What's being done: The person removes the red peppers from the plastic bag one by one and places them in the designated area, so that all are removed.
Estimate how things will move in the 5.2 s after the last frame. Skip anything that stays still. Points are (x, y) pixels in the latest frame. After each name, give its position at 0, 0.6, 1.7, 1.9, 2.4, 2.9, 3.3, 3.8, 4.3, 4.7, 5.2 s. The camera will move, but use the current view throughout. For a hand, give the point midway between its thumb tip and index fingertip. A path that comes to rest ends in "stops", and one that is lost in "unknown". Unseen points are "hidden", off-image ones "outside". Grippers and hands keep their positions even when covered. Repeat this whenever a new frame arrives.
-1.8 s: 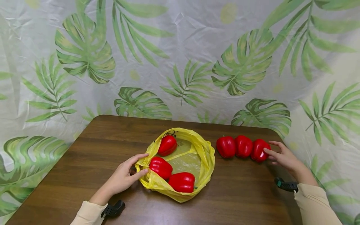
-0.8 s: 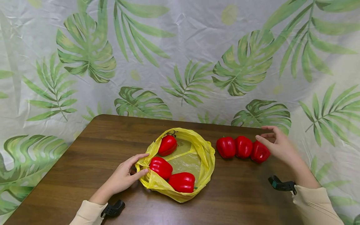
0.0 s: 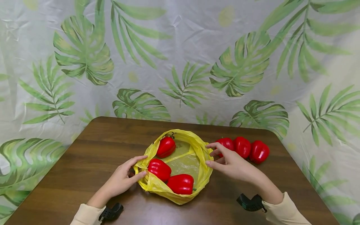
red bell pepper: (181, 184) (181, 184) (181, 183) (181, 182) (181, 181) (180, 179) (180, 179) (180, 177) (180, 174) (180, 170) (181, 167)
right hand: (207, 155) (190, 168) (185, 176) (185, 175) (184, 171) (184, 169) (185, 173) (184, 170) (185, 166) (184, 162) (183, 158)

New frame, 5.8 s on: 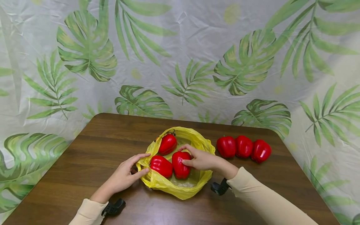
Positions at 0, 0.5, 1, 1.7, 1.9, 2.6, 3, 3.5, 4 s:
red bell pepper: (182, 165) (182, 165) (185, 163) (192, 158) (196, 157) (212, 157) (222, 159) (229, 163) (232, 166)
right hand: (183, 157) (183, 157) (184, 156) (193, 150) (197, 149) (214, 149) (223, 151) (230, 154) (234, 157)

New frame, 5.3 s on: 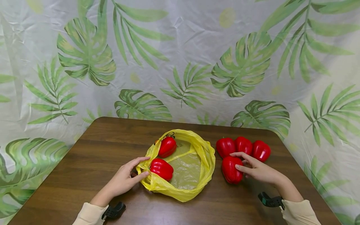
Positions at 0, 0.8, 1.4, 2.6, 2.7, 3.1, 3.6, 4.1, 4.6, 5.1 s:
right hand: (234, 161) (237, 159) (234, 146) (196, 139) (193, 140) (180, 145) (166, 157) (162, 164) stops

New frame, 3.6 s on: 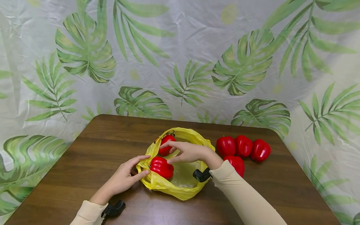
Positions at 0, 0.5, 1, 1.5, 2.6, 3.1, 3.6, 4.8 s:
red bell pepper: (161, 167) (161, 167) (162, 169) (162, 170) (162, 170) (163, 170) (171, 165) (212, 149)
right hand: (167, 155) (162, 163) (163, 164) (161, 165) (161, 166) (164, 165) (173, 159) (217, 143)

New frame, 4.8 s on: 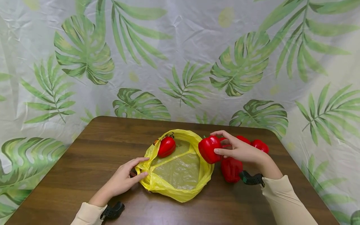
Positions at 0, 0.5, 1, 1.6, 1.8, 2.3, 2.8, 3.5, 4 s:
red bell pepper: (210, 149) (240, 144) (259, 151) (262, 162) (260, 165) (255, 168) (253, 169) stops
right hand: (215, 143) (245, 138) (266, 144) (269, 156) (268, 159) (259, 161) (256, 163) (255, 164) (259, 156)

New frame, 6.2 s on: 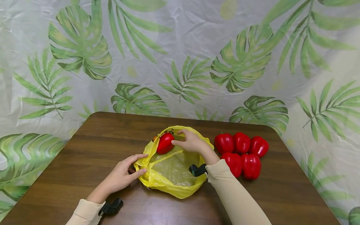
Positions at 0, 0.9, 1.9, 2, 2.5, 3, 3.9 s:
red bell pepper: (165, 143) (165, 143) (166, 145) (166, 145) (170, 146) (177, 147) (195, 144)
right hand: (177, 137) (171, 136) (171, 139) (172, 140) (176, 142) (183, 142) (200, 139)

